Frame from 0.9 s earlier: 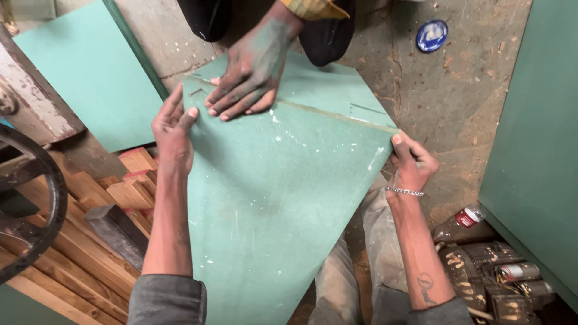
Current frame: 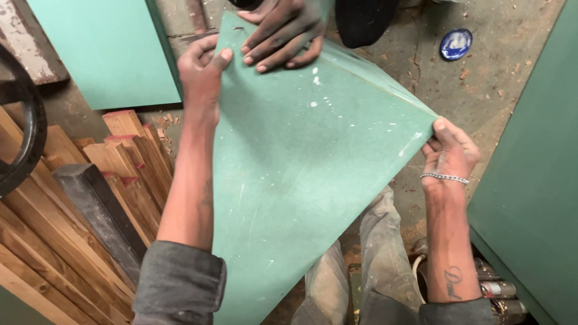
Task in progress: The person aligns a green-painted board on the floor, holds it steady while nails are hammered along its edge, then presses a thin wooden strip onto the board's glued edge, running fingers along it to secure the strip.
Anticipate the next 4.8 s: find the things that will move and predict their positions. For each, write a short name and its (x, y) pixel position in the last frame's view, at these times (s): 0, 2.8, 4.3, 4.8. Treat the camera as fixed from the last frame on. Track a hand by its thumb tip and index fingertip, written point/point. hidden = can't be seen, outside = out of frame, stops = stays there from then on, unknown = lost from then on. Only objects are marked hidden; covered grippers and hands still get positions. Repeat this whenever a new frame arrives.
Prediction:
right hand: (441, 123)/(439, 119) (453, 112)/(448, 108) stops

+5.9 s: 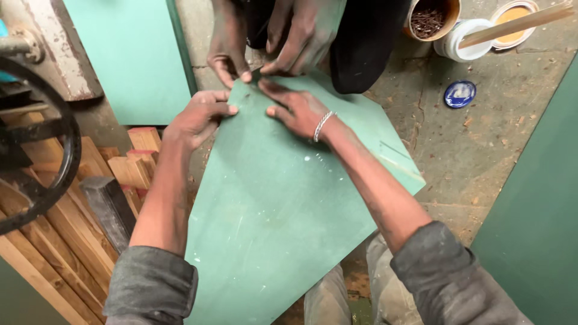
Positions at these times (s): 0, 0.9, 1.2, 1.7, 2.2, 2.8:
long green-painted board: (271, 226) (273, 223) (273, 228) (274, 229) (279, 215) (250, 242)
left hand: (235, 111)/(243, 104) (246, 78)/(245, 99) (254, 83)/(246, 98) (256, 89)/(233, 81) (230, 89)/(210, 76) (402, 204)/(366, 162)
right hand: (265, 110)/(257, 78) (423, 178)/(428, 167) (418, 176)/(414, 163) (415, 176)/(411, 161) (415, 174)/(414, 160) (431, 147)/(433, 128)

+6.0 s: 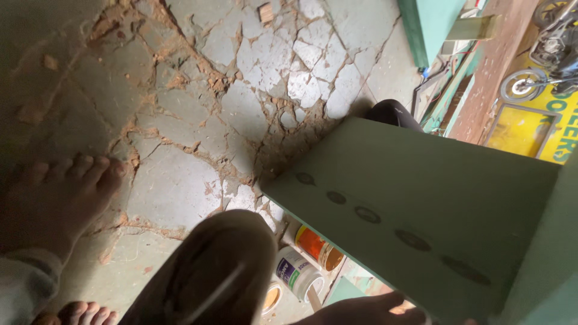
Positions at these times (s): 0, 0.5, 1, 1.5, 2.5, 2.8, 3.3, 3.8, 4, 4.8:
long green-painted board: (555, 266) (506, 137) (532, 108) outside outside outside outside outside outside outside
left hand: (170, 190)/(174, 173) (441, 307)/(465, 319) (441, 282)/(473, 286) (453, 272)/(481, 282) (459, 271)/(492, 284) (445, 261)/(482, 278) (418, 271)/(509, 286) (442, 260)/(512, 286) stops

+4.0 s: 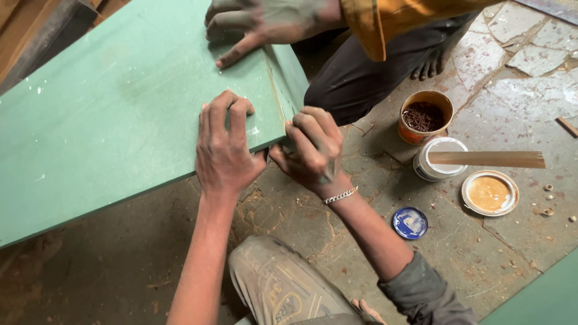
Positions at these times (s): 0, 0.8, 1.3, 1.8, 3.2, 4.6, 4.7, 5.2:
long green-painted board: (122, 108) (124, 110) (149, 101) (154, 107) (141, 106) (150, 104) (149, 104) (138, 111)
left hand: (261, 137)/(246, 108) (263, 137)/(247, 109) (271, 165)/(264, 145) (302, 182)/(291, 153) (294, 183)/(288, 153) (261, 160)/(267, 149) (244, 162)/(250, 151) (217, 162)/(220, 160)
right hand: (280, 140)/(289, 124) (281, 144)/(287, 118) (283, 144)/(289, 120) (280, 156)/(286, 85) (311, 162)/(299, 139) (283, 144)/(288, 120) (283, 145)/(290, 121) (284, 141)/(293, 123)

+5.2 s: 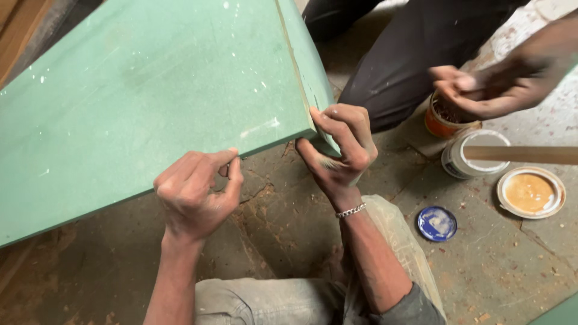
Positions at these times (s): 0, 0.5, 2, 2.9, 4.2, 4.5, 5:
long green-painted board: (140, 99) (122, 106) (115, 126) (113, 126) (108, 129) (103, 130) (108, 127)
left hand: (230, 157)/(232, 155) (233, 160)/(222, 157) (234, 141)/(239, 123) (234, 141)/(245, 127) stops
right hand: (304, 135)/(316, 113) (307, 130)/(313, 115) (328, 123)/(328, 105) (330, 123)/(333, 104) (320, 118)/(317, 87) (317, 115)/(311, 85) (333, 120)/(333, 96)

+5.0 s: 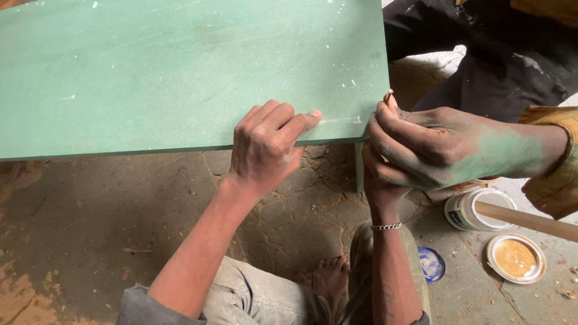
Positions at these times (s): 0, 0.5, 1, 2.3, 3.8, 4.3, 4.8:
long green-painted board: (176, 72) (176, 75) (177, 75) (179, 75) (177, 77) (178, 82) (184, 85)
right hand: (385, 138)/(394, 115) (385, 140)/(396, 121) (382, 141)/(393, 123) (376, 142)/(390, 128) (401, 122)/(388, 121) (403, 143)/(372, 142) (394, 142)/(365, 135)

